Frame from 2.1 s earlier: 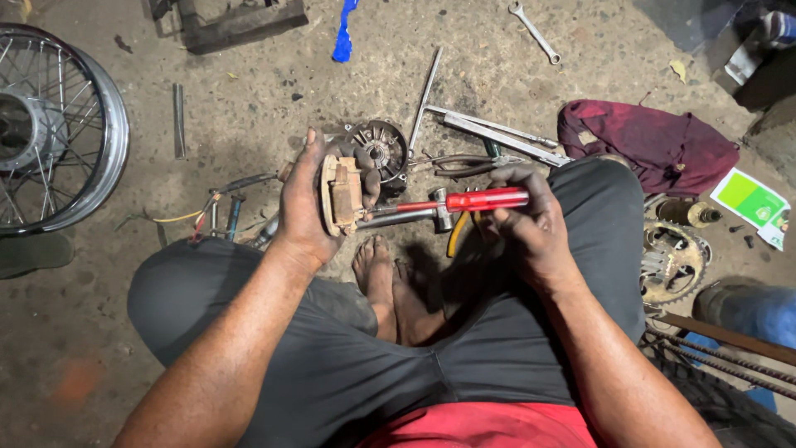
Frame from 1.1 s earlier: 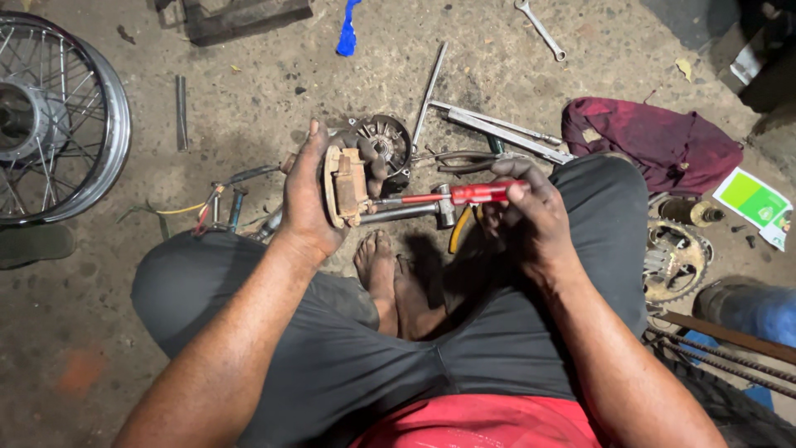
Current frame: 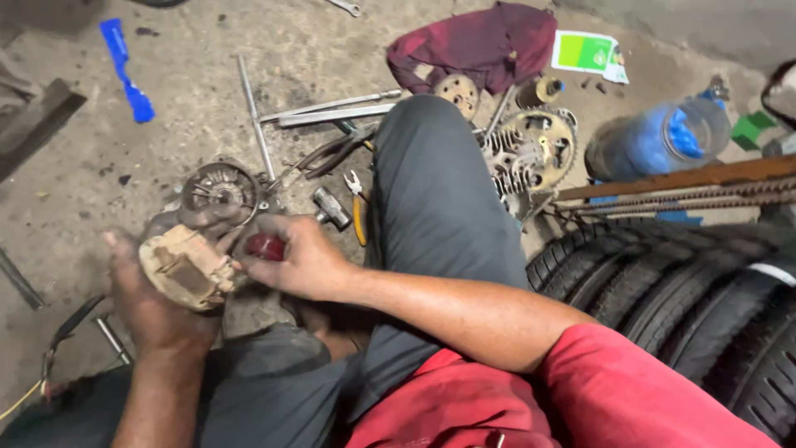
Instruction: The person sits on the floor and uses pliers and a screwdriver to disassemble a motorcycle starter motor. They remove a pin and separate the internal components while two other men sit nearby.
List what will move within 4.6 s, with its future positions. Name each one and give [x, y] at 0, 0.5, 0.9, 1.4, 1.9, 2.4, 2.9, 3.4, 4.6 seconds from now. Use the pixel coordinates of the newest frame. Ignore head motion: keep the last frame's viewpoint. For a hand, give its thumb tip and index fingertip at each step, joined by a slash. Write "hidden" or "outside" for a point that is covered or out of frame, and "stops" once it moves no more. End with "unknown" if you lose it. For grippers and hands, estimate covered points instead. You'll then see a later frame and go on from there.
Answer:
round beige stator plate: [187, 268] [165, 282] [199, 249] [209, 272] [248, 249] [248, 245] [219, 255] [238, 262] [252, 288]
red-handled screwdriver: [265, 248] [563, 92] [572, 85] [284, 246] [294, 233] [297, 231] [335, 242] [343, 193] [315, 239]
small beige wound coil: hidden hidden hidden [212, 283] [254, 267] [254, 261] [290, 233] [306, 199] hidden
sleeved cable with colored wires: [68, 326] [56, 330] [87, 285] [91, 295] [121, 280] [132, 283] [104, 247] [146, 219] [190, 211]
small metal pin: [233, 261] [510, 72] hidden hidden hidden hidden hidden hidden hidden
left hand: [103, 236]/[194, 217] [82, 244]/[189, 227] [128, 216]/[200, 208] [141, 225]/[236, 188] [244, 234]/[255, 201] [235, 225]/[250, 203] [168, 226]/[224, 220] [191, 237]/[217, 231] [232, 255]/[237, 227]
right hand: [244, 264]/[259, 251] [523, 76]/[530, 69] [529, 83]/[541, 61] [241, 268]/[253, 241] [265, 246]/[278, 230] [270, 244]/[302, 234] [298, 226]/[297, 229] [306, 209]/[308, 191] [295, 254]/[247, 203]

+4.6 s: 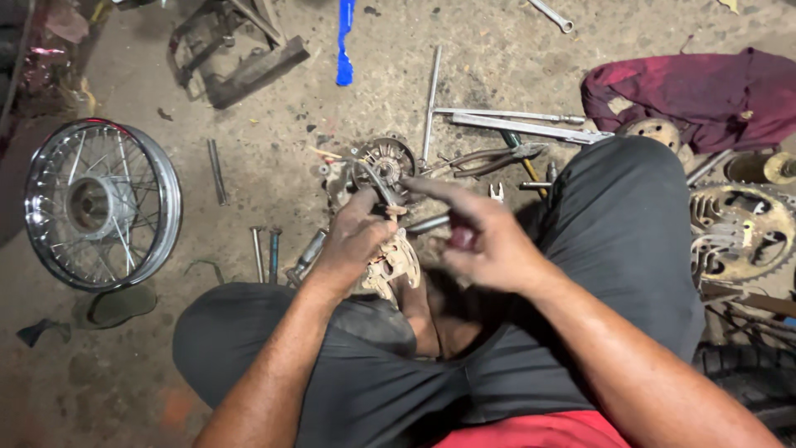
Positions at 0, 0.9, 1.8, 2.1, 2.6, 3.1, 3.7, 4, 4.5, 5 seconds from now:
round beige stator plate: [393, 259] [360, 248] [325, 214] [326, 209] [342, 222] [363, 216] [372, 223] [363, 233] [360, 247] [359, 223]
red-handled screwdriver: [461, 236] [432, 244] [408, 228] stops
yellow-handled pliers: [496, 197] [496, 197] [496, 197] [496, 197] hidden hidden [486, 199] [452, 106] [449, 224] [494, 190]
sleeved cable with colored wires: [371, 174] [349, 167] [265, 159] [273, 153] [280, 165] [313, 157] [345, 163] [342, 162] [364, 160] hidden
left hand: [389, 224]/[400, 201] [346, 203]/[358, 185] [294, 174]/[303, 167] [294, 177]/[304, 168] [315, 189]/[326, 181] [344, 183]/[347, 188] [356, 191]/[361, 194] [344, 192]/[356, 200] [341, 193]/[361, 201] [326, 187]/[345, 183]
right hand: [443, 246]/[421, 184] [405, 255]/[396, 216] [470, 170]/[467, 149] [534, 80]/[525, 92] [470, 197]/[487, 198] [490, 208]/[511, 197] [486, 153]/[506, 148] [456, 122]/[448, 140] [487, 294]/[434, 295] [472, 227]/[466, 185]

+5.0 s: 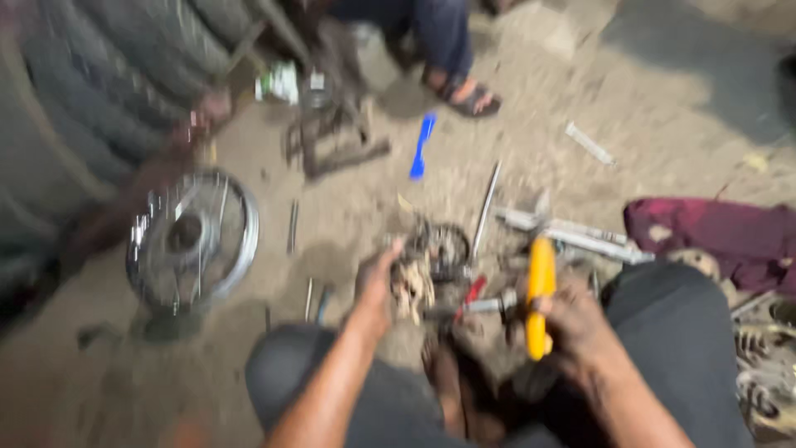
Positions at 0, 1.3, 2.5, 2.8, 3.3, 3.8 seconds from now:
round beige stator plate: [412, 286] [397, 276] [415, 275] [418, 276] [424, 290] [426, 295]
yellow-handled pliers: [541, 280] [427, 329] [438, 321] [437, 321] [446, 321] [439, 304]
sleeved cable with colored wires: hidden [394, 204] [412, 206] [417, 207] [412, 213] [386, 237]
left hand: [395, 250]/[407, 251] [382, 228]/[385, 237] [399, 233]/[406, 242] [395, 228]/[414, 251] [427, 259]/[433, 252] [440, 269]/[406, 267]
right hand: [515, 307]/[514, 274] [435, 360]/[427, 340] [430, 340]/[427, 321] [441, 348]/[421, 328] [432, 346]/[424, 325] [446, 327]/[458, 289]

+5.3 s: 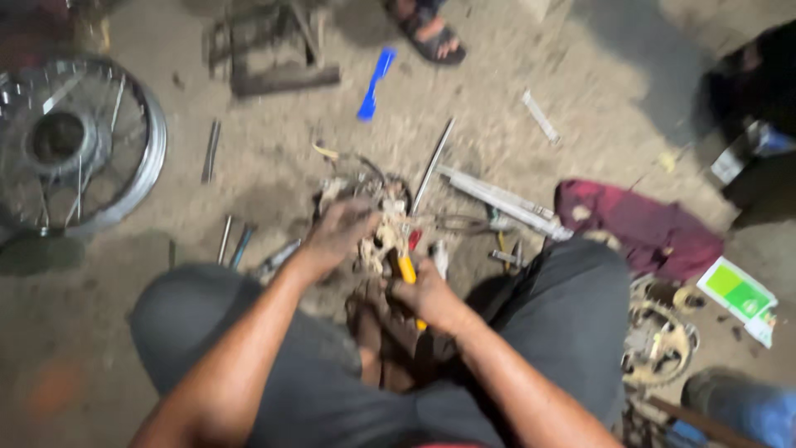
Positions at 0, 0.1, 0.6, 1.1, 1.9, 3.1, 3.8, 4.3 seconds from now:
round beige stator plate: [382, 240] [380, 232] [372, 246] [365, 259] hidden hidden hidden hidden
yellow-handled pliers: [407, 270] [405, 261] [412, 236] [434, 237] [403, 264] [404, 261] [413, 258] [418, 252]
sleeved cable with colored wires: [363, 163] [378, 159] [403, 151] [427, 142] [331, 172] [320, 184] [323, 186] [328, 189]
left hand: [381, 213]/[380, 216] [387, 229]/[387, 213] [389, 250]/[357, 245] [375, 258]/[354, 247] [369, 198]/[364, 197] [367, 199]/[362, 194] [359, 216]/[365, 196] [370, 223]/[374, 210]
right hand: [385, 285]/[384, 268] [388, 276]/[392, 243] [423, 262]/[435, 240] [423, 268]/[423, 247] [408, 290]/[405, 254] [393, 275]/[398, 279] [401, 274]/[404, 274] [404, 271]/[407, 265]

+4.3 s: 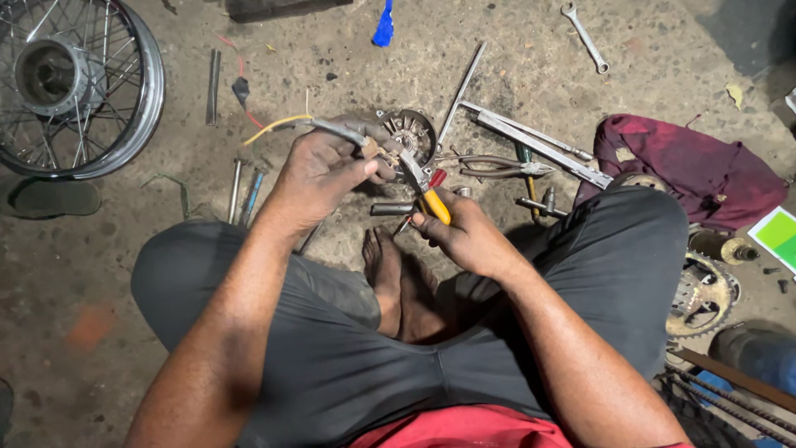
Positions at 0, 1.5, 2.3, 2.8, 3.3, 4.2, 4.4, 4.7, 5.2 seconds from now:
yellow-handled pliers: [430, 199] [430, 182] [407, 211] [412, 210] [415, 205] [431, 248] [441, 237] stops
sleeved cable with colored wires: [326, 126] [234, 77] [311, 114] [309, 114] [315, 112] [373, 110] [378, 116] [436, 170] [764, 234]
left hand: [375, 165]/[380, 151] [287, 85]/[291, 85] [364, 140]/[361, 130] [363, 143]/[360, 132] [364, 142]/[359, 132] [377, 163]/[374, 142] [378, 169]/[371, 143] [413, 219]/[419, 188] [346, 211]/[351, 206]
right hand: [414, 219]/[418, 212] [421, 207]/[427, 195] [407, 206]/[384, 201] [409, 208]/[386, 206] [393, 211]/[396, 225] [431, 257]/[446, 243] [427, 236]/[448, 218] [440, 159]/[430, 169] outside

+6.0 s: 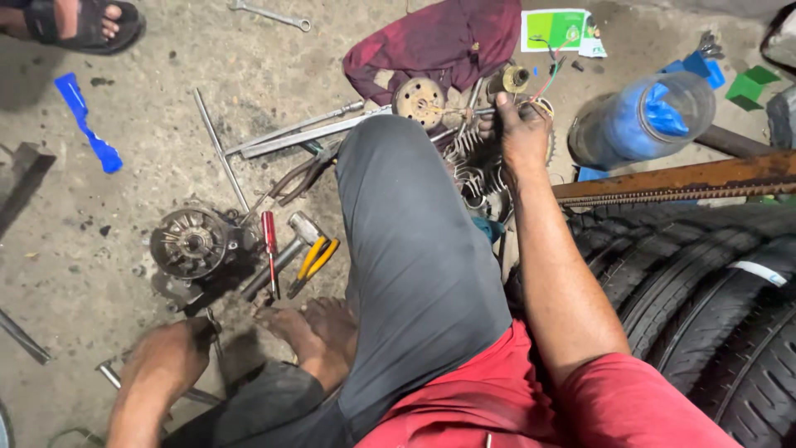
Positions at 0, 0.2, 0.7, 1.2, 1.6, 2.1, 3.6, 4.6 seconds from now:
small beige wound coil: [167, 318] [160, 313] [138, 298] [98, 367] outside [61, 330] [155, 291] [195, 251]
sleeved cable with colored wires: [529, 102] [513, 91] hidden hidden hidden hidden hidden hidden
left hand: [201, 342]/[208, 330] [194, 333]/[197, 319] [121, 295]/[136, 280] [109, 358]/[103, 345] outside [88, 327]/[101, 308] [116, 308]/[119, 286] [198, 324]/[204, 316]
right hand: [503, 97]/[499, 105] [501, 91]/[517, 89] [200, 294]/[191, 267] [248, 163]/[257, 173] [249, 174]/[259, 175] [230, 252]/[212, 248] [182, 289]/[158, 265] [204, 220]/[208, 228]

